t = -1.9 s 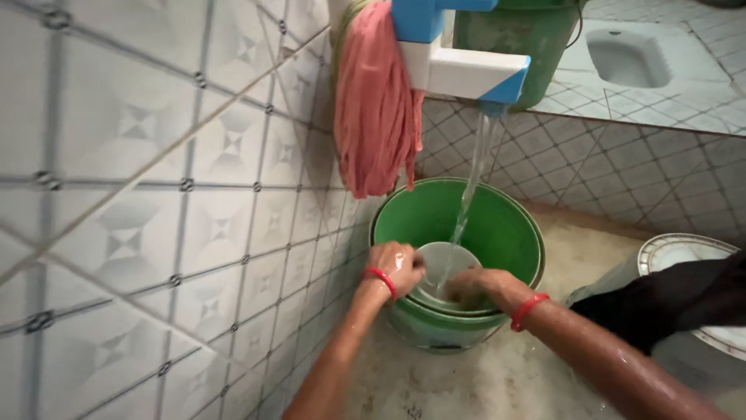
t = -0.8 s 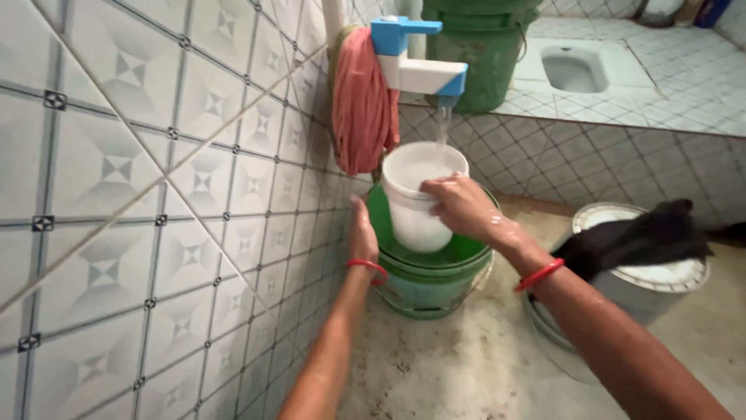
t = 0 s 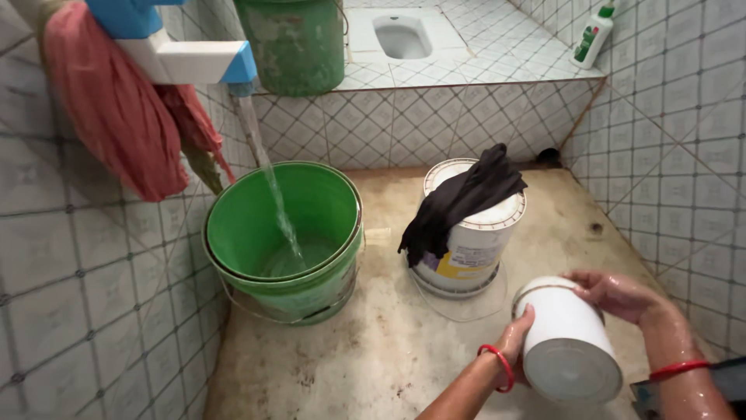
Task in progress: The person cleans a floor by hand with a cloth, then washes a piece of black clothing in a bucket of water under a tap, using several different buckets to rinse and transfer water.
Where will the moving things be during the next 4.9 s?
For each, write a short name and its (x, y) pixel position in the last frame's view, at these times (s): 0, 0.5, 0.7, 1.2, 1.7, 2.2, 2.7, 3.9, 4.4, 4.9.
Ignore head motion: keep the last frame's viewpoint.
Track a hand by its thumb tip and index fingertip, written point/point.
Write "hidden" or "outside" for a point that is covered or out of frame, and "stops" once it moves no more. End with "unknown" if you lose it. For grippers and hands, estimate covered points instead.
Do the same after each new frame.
small white plastic tub: (565, 341) (346, 215) (254, 214) (251, 208) (229, 218) (248, 210) (311, 360) (235, 221) (242, 219) (245, 217)
left hand: (526, 306)/(542, 325) (298, 228)/(324, 214) (218, 216)/(235, 204) (232, 230)/(235, 222) (171, 244)/(215, 221) (163, 245)/(198, 226) (266, 354)/(311, 346) (199, 245)/(218, 233) (207, 240)/(225, 233) (201, 240)/(224, 232)
right hand: (573, 296)/(553, 282) (373, 180)/(344, 149) (265, 183)/(237, 151) (267, 214)/(240, 194) (271, 212)/(243, 192) (279, 203)/(252, 178) (347, 308)/(321, 279) (267, 220)/(240, 191) (276, 211)/(257, 181) (282, 205)/(264, 175)

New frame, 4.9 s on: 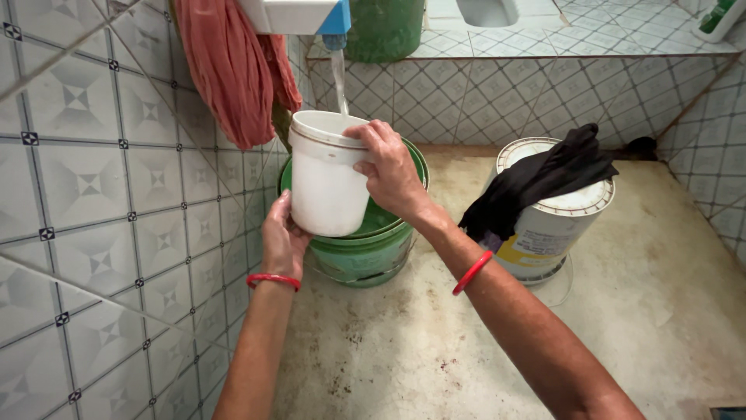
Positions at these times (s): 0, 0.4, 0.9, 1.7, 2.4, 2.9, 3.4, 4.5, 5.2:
small white plastic tub: (330, 174) (344, 187) (564, 356) (402, 155) (325, 181) (328, 175) (344, 163) (340, 213) (369, 215)
open green bucket with wire handle: (359, 215) (359, 215) (359, 215) (359, 215) (359, 215) (359, 215) (347, 216) (320, 342) (341, 346)
left hand: (283, 194)/(301, 189) (273, 197)/(309, 203) (523, 316)/(525, 360) (367, 190)/(381, 179) (303, 197)/(313, 191) (323, 222)/(311, 192) (380, 266)/(352, 238) (412, 322)/(373, 306) (412, 335)/(355, 309)
right hand: (361, 167)/(349, 136) (378, 187)/(366, 156) (583, 319)/(558, 293) (442, 168)/(408, 144) (348, 157)/(321, 133) (351, 154)/(324, 131) (363, 163)/(322, 142) (327, 218)/(309, 215) (364, 202)/(342, 194)

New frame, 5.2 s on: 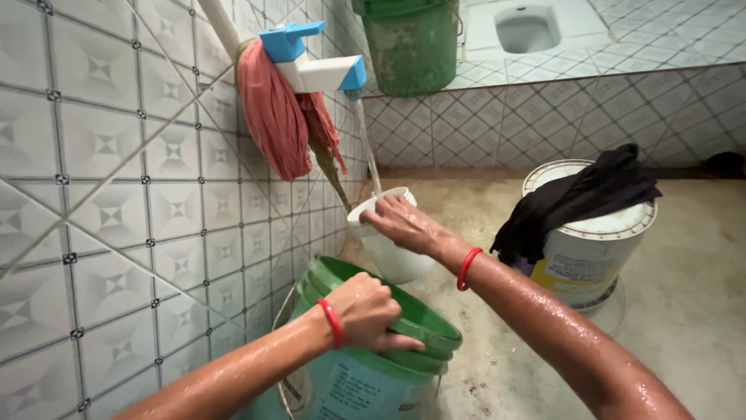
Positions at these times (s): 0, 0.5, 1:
small white plastic tub: (390, 237) (414, 164) (546, 375)
open green bucket with wire handle: (356, 350) (361, 251) (364, 238)
left hand: (417, 345)/(368, 319) (390, 289)/(361, 283) (483, 341)/(528, 358)
right hand: (386, 225)/(366, 218) (417, 177)/(387, 153) (613, 374)/(615, 334)

